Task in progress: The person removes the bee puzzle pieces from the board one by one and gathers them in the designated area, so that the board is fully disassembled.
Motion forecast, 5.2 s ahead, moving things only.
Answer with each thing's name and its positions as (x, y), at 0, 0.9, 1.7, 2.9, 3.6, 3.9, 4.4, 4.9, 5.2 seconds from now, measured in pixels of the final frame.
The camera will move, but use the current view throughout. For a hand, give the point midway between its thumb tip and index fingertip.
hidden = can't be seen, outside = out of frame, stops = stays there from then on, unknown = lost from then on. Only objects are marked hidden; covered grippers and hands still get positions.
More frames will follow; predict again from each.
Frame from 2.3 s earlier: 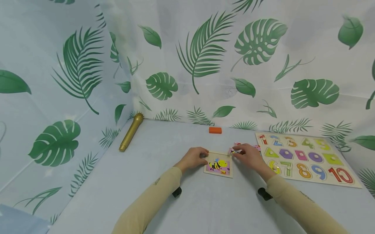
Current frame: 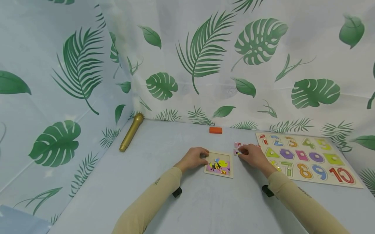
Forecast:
right hand: (244, 153) (245, 152) (229, 156) (223, 162) (222, 163) (222, 163) (224, 162) stops

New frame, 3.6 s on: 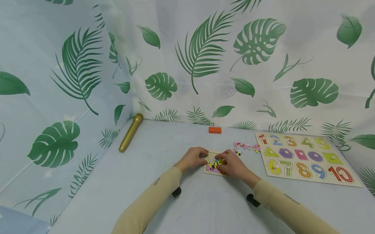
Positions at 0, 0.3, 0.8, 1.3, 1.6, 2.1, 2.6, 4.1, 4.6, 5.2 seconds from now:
striped bee body puzzle piece: (218, 162) (218, 162) (218, 162) (218, 162) (218, 162) (219, 161) (243, 151) (246, 152) stops
right hand: (221, 162) (221, 162) (223, 162) (224, 161) (224, 160) (226, 159) (251, 151) (254, 154) stops

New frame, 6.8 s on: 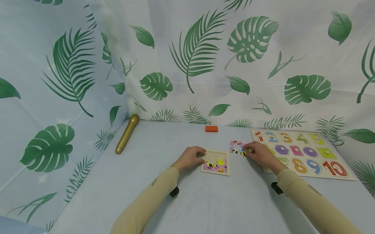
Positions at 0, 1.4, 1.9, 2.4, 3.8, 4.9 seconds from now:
yellow bee face puzzle piece: (221, 162) (221, 162) (222, 162) (222, 162) (221, 162) (228, 158)
right hand: (250, 151) (227, 163) (228, 162) (227, 162) (227, 162) (234, 159)

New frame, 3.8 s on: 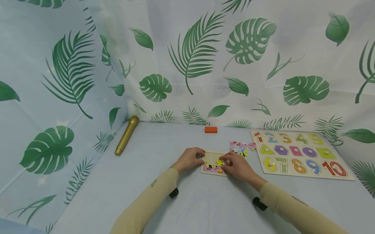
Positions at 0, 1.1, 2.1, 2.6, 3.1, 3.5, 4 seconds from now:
yellow bee face puzzle piece: (221, 162) (227, 159) (251, 153) stops
right hand: (226, 162) (233, 160) (258, 153) stops

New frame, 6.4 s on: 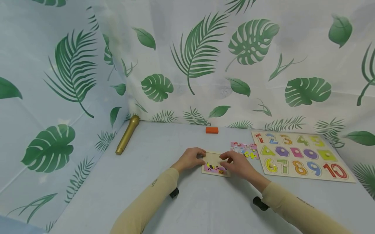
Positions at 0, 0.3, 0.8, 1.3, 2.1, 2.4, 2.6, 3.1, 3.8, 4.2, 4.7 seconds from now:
right hand: (226, 160) (218, 164) (215, 166) stops

